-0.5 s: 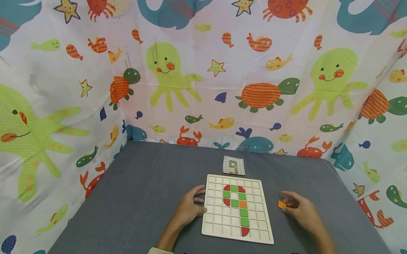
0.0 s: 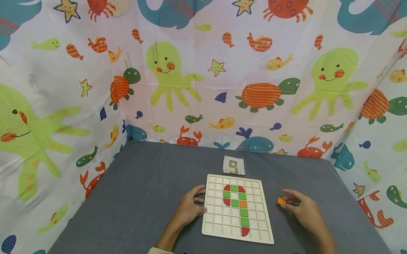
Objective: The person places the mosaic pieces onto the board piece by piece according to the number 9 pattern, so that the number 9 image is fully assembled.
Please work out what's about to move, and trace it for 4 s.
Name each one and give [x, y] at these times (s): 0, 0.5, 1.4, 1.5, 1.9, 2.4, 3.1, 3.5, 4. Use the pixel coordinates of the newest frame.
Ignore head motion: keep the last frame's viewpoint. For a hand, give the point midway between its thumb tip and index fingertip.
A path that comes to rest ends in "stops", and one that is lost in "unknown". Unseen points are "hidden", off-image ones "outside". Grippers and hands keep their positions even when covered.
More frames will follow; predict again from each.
orange square mosaic tile: [281, 202] [272, 202] [259, 208] [257, 210] [247, 216] [242, 222] [238, 228] stops
right hand: [282, 197] [273, 198] [258, 205] [256, 206] [247, 211] [239, 217] [235, 225] stops

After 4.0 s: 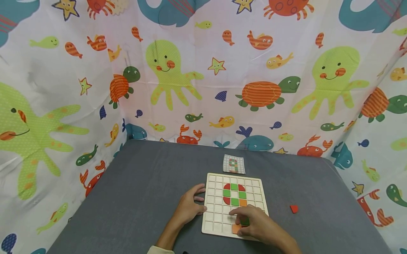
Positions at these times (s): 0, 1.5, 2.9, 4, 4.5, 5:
right hand: [233, 224] [256, 196] [285, 195] [290, 204] stops

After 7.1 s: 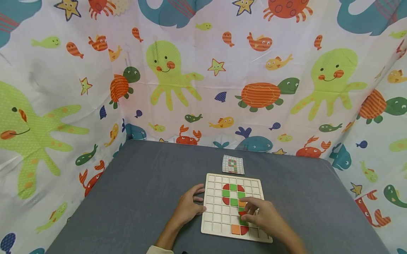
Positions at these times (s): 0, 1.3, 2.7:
red quarter-circle mosaic tile: [242, 214] [226, 224] [226, 227]
right hand: [241, 209] [222, 218] [224, 220]

